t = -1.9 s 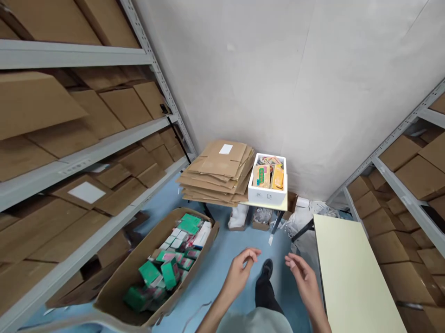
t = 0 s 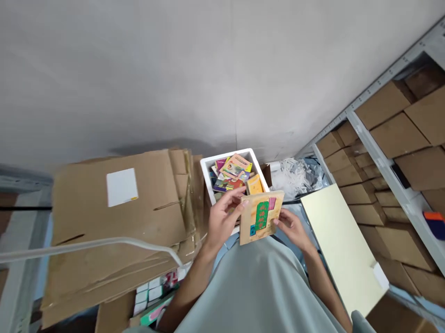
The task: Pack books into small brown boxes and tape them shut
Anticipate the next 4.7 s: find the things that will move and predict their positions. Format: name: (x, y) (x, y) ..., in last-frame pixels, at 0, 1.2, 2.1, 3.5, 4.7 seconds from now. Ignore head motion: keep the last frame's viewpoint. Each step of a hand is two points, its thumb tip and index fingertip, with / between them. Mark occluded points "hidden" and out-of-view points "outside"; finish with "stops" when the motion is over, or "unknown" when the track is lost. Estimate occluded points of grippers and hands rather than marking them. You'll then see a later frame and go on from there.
orange book with green title panel: (261, 216) (381, 257) (384, 232) (410, 251) (411, 242)
left hand: (247, 200)/(245, 190) (386, 254)/(369, 246) (388, 234)/(374, 226) (408, 255)/(408, 256) (416, 247)/(408, 243)
right hand: (273, 219)/(269, 213) (410, 278)/(388, 265) (397, 247)/(388, 244) (411, 250)/(398, 246) (413, 247)/(407, 241)

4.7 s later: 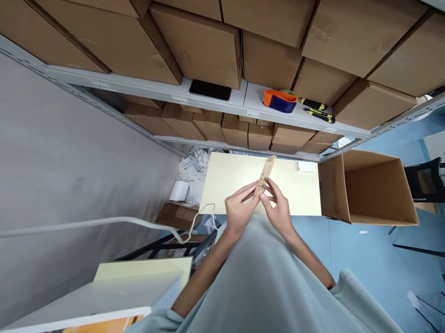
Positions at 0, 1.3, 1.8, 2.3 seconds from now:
orange book with green title panel: (265, 176) (277, 192) (280, 190) (266, 188)
left hand: (262, 190)/(261, 184) (259, 192)/(262, 193) (271, 192)/(262, 182) (268, 194)/(264, 192)
right hand: (260, 195)/(263, 179) (287, 193)/(283, 191) (300, 192)/(301, 179) (273, 195)/(270, 190)

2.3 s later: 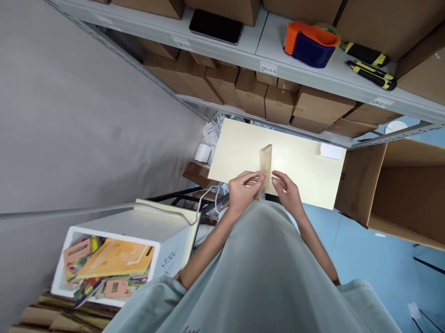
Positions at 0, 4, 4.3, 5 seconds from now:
orange book with green title panel: (265, 169) (235, 136) stops
translucent white foam wrapping sheet: hidden (195, 156) (171, 154) (174, 158)
left hand: (265, 177)/(262, 174) (192, 160)/(198, 159) (167, 160)/(173, 159) (171, 174)/(181, 171)
right hand: (271, 180)/(271, 172) (193, 150)/(202, 149) (160, 142)/(173, 143) (176, 153)/(196, 154)

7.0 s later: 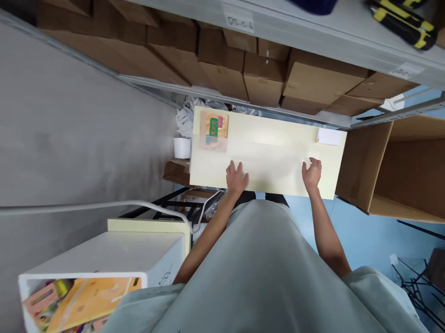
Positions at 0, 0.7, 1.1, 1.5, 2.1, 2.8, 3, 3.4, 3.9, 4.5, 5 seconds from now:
orange book with green title panel: (213, 130) (211, 130) (215, 130) (236, 116) (300, 169) (301, 168) (301, 168) (302, 169) (285, 167) (277, 165) (298, 168)
translucent white foam wrapping sheet: (261, 165) (277, 168) (277, 167) (274, 168) (274, 168) (279, 171) (283, 170) (288, 170) (272, 166) (270, 165) (293, 168)
left hand: (246, 174)/(241, 163) (202, 135)/(201, 129) (210, 127)/(209, 127) (227, 116)/(225, 112) (293, 164)/(291, 166) (292, 165)/(291, 166) (291, 166)/(292, 165) (293, 172)/(292, 164) (276, 166)/(274, 164) (262, 162)/(264, 165) (283, 165)/(283, 166)
right hand: (304, 163)/(307, 159) (222, 152)/(225, 153) (222, 152)/(224, 153) (246, 161)/(246, 161) (310, 174)/(307, 177) (312, 173)/(310, 175) (313, 174)/(312, 175) (311, 170)/(312, 173) (287, 176)/(285, 171) (281, 165)/(285, 165) (303, 170)/(304, 170)

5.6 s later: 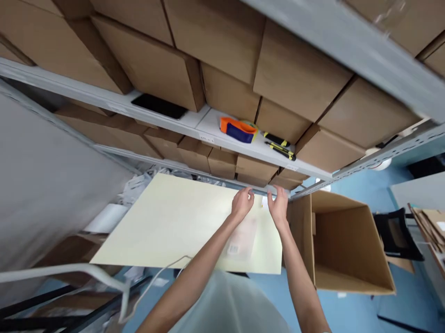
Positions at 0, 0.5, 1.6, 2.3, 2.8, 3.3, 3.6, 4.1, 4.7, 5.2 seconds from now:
translucent white foam wrapping sheet: (242, 239) (242, 239) (242, 239) (246, 232) (247, 231) (245, 235) (245, 235) (245, 236) (242, 240) (242, 240)
black and yellow utility knife: (281, 150) (277, 150) (241, 226) (236, 225) (235, 229) (233, 240) (232, 251) (232, 268) (268, 214) (276, 148)
left hand: (250, 195)/(254, 191) (260, 171)/(266, 169) (231, 220)/(231, 222) (232, 217)/(230, 219) (232, 218)/(230, 219) (232, 217)/(230, 219) (232, 217)/(230, 218) (233, 217)/(230, 218) (250, 203)/(253, 203) (268, 169)/(276, 165)
right hand: (270, 192)/(271, 186) (281, 155)/(279, 152) (237, 235)/(243, 221) (235, 231)/(239, 217) (235, 235)/(238, 221) (233, 248)/(235, 233) (235, 262)/(233, 245) (237, 279)/(231, 263) (266, 222)/(271, 210) (280, 153)/(278, 148)

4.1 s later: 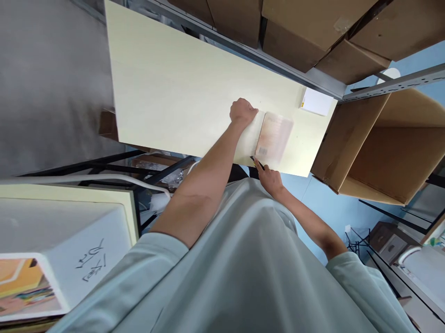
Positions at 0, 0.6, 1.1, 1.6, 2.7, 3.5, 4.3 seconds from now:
orange book with green title panel: (274, 138) (274, 138) (274, 138) (274, 138) (272, 138) (284, 147) (52, 69)
translucent white foam wrapping sheet: (274, 138) (277, 146) (277, 146) (277, 146) (275, 139) (299, 162) hidden
black and yellow utility knife: (257, 164) (316, 115) outside outside stops
left hand: (256, 111)/(253, 112) (290, 90)/(295, 90) outside (257, 135)/(256, 131) (252, 139)/(254, 140) (266, 133)/(261, 137) (156, 118)/(169, 123)
right hand: (262, 173)/(256, 159) (313, 127)/(324, 109) outside (309, 133)/(310, 129) (280, 141)/(283, 144) (293, 148)/(286, 138) (142, 100)/(174, 95)

